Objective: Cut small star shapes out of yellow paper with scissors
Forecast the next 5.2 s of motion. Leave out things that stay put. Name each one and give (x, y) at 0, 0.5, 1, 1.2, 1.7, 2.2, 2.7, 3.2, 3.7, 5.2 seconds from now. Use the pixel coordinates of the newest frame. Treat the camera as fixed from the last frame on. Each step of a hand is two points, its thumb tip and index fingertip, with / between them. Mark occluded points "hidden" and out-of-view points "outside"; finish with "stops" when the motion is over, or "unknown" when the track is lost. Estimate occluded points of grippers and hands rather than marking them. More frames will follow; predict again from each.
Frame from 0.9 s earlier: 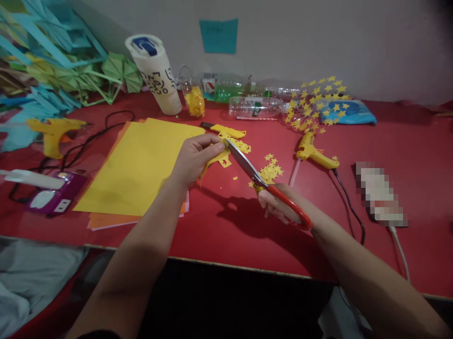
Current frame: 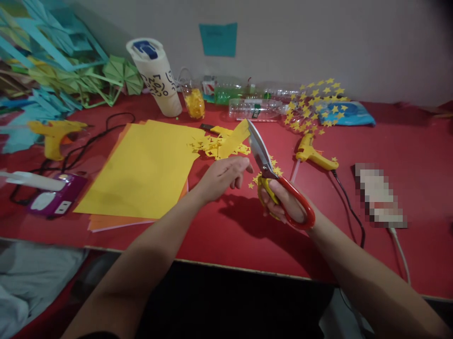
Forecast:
red-handled scissors: (271, 173) (261, 183) stops
yellow paper strip with star outlines: (234, 139) (197, 135) (188, 137) (189, 137) (189, 136) (189, 136) (189, 136) (189, 138) (194, 155) (197, 159)
left hand: (246, 155)/(247, 172) (227, 140)/(223, 153) (224, 145)/(224, 162) (225, 146)/(224, 162) (225, 146)/(224, 162) (224, 145)/(224, 161) (223, 146)/(224, 162) (219, 144)/(220, 152) (223, 145)/(224, 162) (224, 148)/(227, 159)
right hand: (265, 178)/(266, 200) (248, 193)/(261, 206) (251, 195)/(261, 208) (252, 194)/(261, 209) (247, 194)/(262, 207) (247, 194)/(266, 206) (248, 194)/(265, 205) (249, 194)/(263, 206) (251, 192)/(262, 208) (247, 192)/(261, 207)

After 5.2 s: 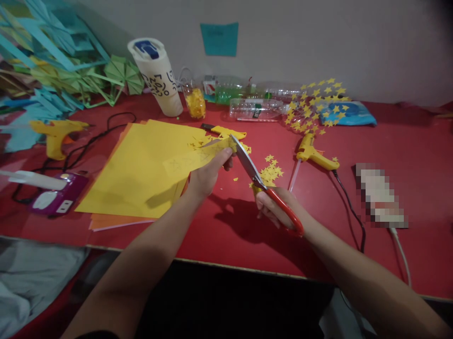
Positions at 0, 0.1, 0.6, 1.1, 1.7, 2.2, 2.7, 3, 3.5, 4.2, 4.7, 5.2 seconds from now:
yellow paper strip with star outlines: (198, 158) (198, 158) (198, 146) (210, 102) (221, 98) (224, 99) (225, 99) (228, 102) (229, 104) (195, 113) (193, 123) (193, 126)
left hand: (225, 147)/(228, 159) (225, 146)/(228, 158) (225, 146)/(225, 158) (217, 141)/(215, 145) (222, 140)/(219, 147) (223, 141)/(221, 147) (221, 144)/(219, 149) (222, 146)/(216, 151) (221, 146)/(212, 150) (226, 148)/(225, 145) (229, 150)/(229, 154) (229, 150)/(229, 156)

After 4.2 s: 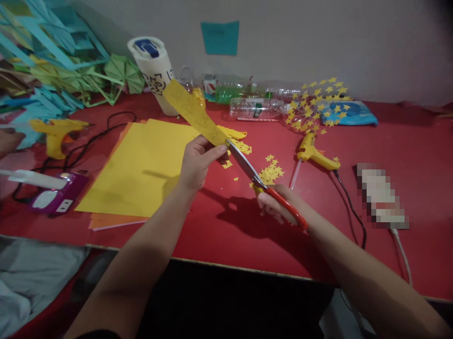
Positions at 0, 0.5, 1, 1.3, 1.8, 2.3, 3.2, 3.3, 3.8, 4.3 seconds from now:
yellow paper strip with star outlines: (195, 112) (193, 122) (193, 125) (192, 125) (196, 117) (213, 110) (249, 125) (249, 126) (251, 133) (248, 136)
left hand: (226, 147)/(225, 144) (229, 150)/(229, 154) (229, 149)/(229, 156) (230, 149)/(230, 155) (229, 149)/(228, 148) (227, 147)/(223, 147) (221, 140)/(216, 147) (222, 140)/(217, 147) (222, 142)/(219, 149) (220, 143)/(220, 151)

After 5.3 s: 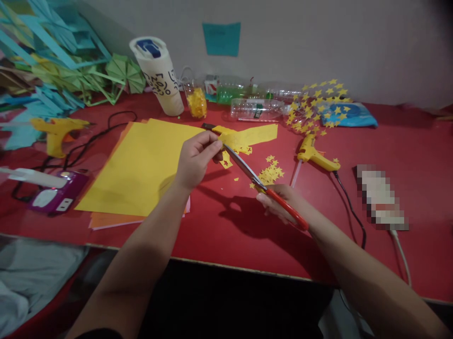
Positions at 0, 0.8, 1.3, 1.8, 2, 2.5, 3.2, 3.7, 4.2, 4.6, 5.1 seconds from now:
red-handled scissors: (260, 185) (261, 185) (260, 185) (260, 185) (260, 185) (260, 185) (259, 186) (259, 187) (257, 187) (259, 181) (290, 159)
yellow paper strip with star outlines: (250, 137) (246, 124) (243, 123) (243, 119) (243, 120) (238, 125) (234, 132) (231, 135) (228, 145) (225, 152) (233, 180)
left hand: (220, 143)/(220, 151) (227, 149)/(225, 157) (229, 148)/(226, 159) (229, 148)/(227, 158) (229, 147)/(226, 157) (229, 147)/(227, 157) (227, 147)/(226, 153) (226, 150)/(221, 159) (226, 154)/(221, 162) (224, 161)/(215, 167) (221, 180)/(209, 183)
right hand: (249, 196)/(265, 205) (250, 196)/(267, 207) (248, 194)/(261, 208) (246, 194)/(260, 208) (246, 195)/(261, 208) (246, 194)/(263, 207) (246, 197)/(265, 209) (245, 198)/(265, 209) (243, 196)/(262, 211) (253, 185)/(262, 206) (260, 172)/(268, 176)

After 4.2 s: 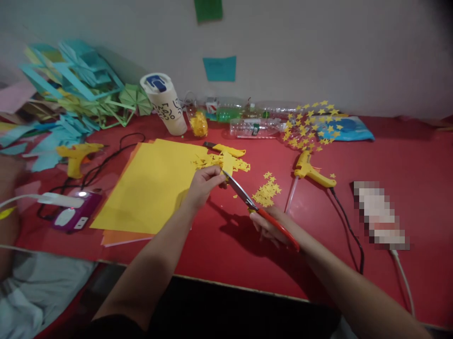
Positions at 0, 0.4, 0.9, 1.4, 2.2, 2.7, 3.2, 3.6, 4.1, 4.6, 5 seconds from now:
red-handled scissors: (254, 206) (256, 201) (283, 183) (242, 189) (262, 193) (268, 185) (267, 182) (262, 200) (262, 205) stops
yellow paper strip with star outlines: (227, 166) (224, 171) (232, 199) (234, 208) (240, 223) stops
small yellow paper star: hidden hidden hidden hidden (244, 210) (249, 198) (244, 184) (230, 164) (232, 172) stops
left hand: (224, 176)/(220, 183) (223, 182)/(215, 188) (220, 203)/(210, 205) (222, 205)/(216, 209) (244, 215)/(237, 216) (251, 206)/(249, 211) (242, 187)/(241, 193) (228, 167)/(229, 174) (231, 177)/(231, 184) stops
right hand: (241, 216)/(259, 230) (250, 206)/(259, 226) (256, 195)/(264, 197) (236, 207)/(243, 208) (245, 206)/(253, 209) (248, 198)/(255, 203) (249, 193)/(262, 203) (252, 216)/(267, 220) (252, 221)/(269, 225) (252, 220)/(273, 227) (252, 220)/(274, 227)

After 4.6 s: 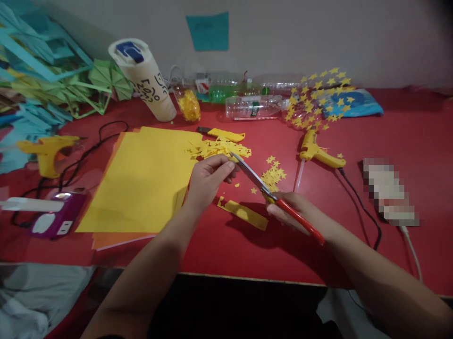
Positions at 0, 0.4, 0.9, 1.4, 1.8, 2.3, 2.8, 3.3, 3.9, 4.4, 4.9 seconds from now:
red-handled scissors: (270, 194) (269, 194) (269, 195) (269, 195) (269, 195) (268, 196) (265, 196) (265, 196) (262, 192) (278, 169) (287, 166)
small yellow paper star: (233, 158) (233, 159) (232, 161) (233, 161) (232, 161) (232, 160) (231, 160) (232, 159) (226, 157) (262, 193) hidden
left hand: (232, 164)/(236, 171) (232, 164)/(235, 172) (232, 165)/(233, 172) (232, 165)/(233, 172) (231, 165)/(231, 172) (231, 165)/(227, 171) (232, 164)/(228, 173) (232, 164)/(229, 172) (228, 160)/(224, 167) (262, 195)/(258, 199) (245, 209)/(250, 206)
right hand: (259, 211)/(282, 215) (259, 211)/(283, 216) (258, 211)/(284, 216) (259, 212)/(284, 216) (258, 211)/(281, 214) (257, 210)/(279, 214) (254, 209)/(276, 219) (254, 207)/(277, 218) (248, 204)/(271, 213) (258, 192)/(268, 194) (276, 178)/(288, 182)

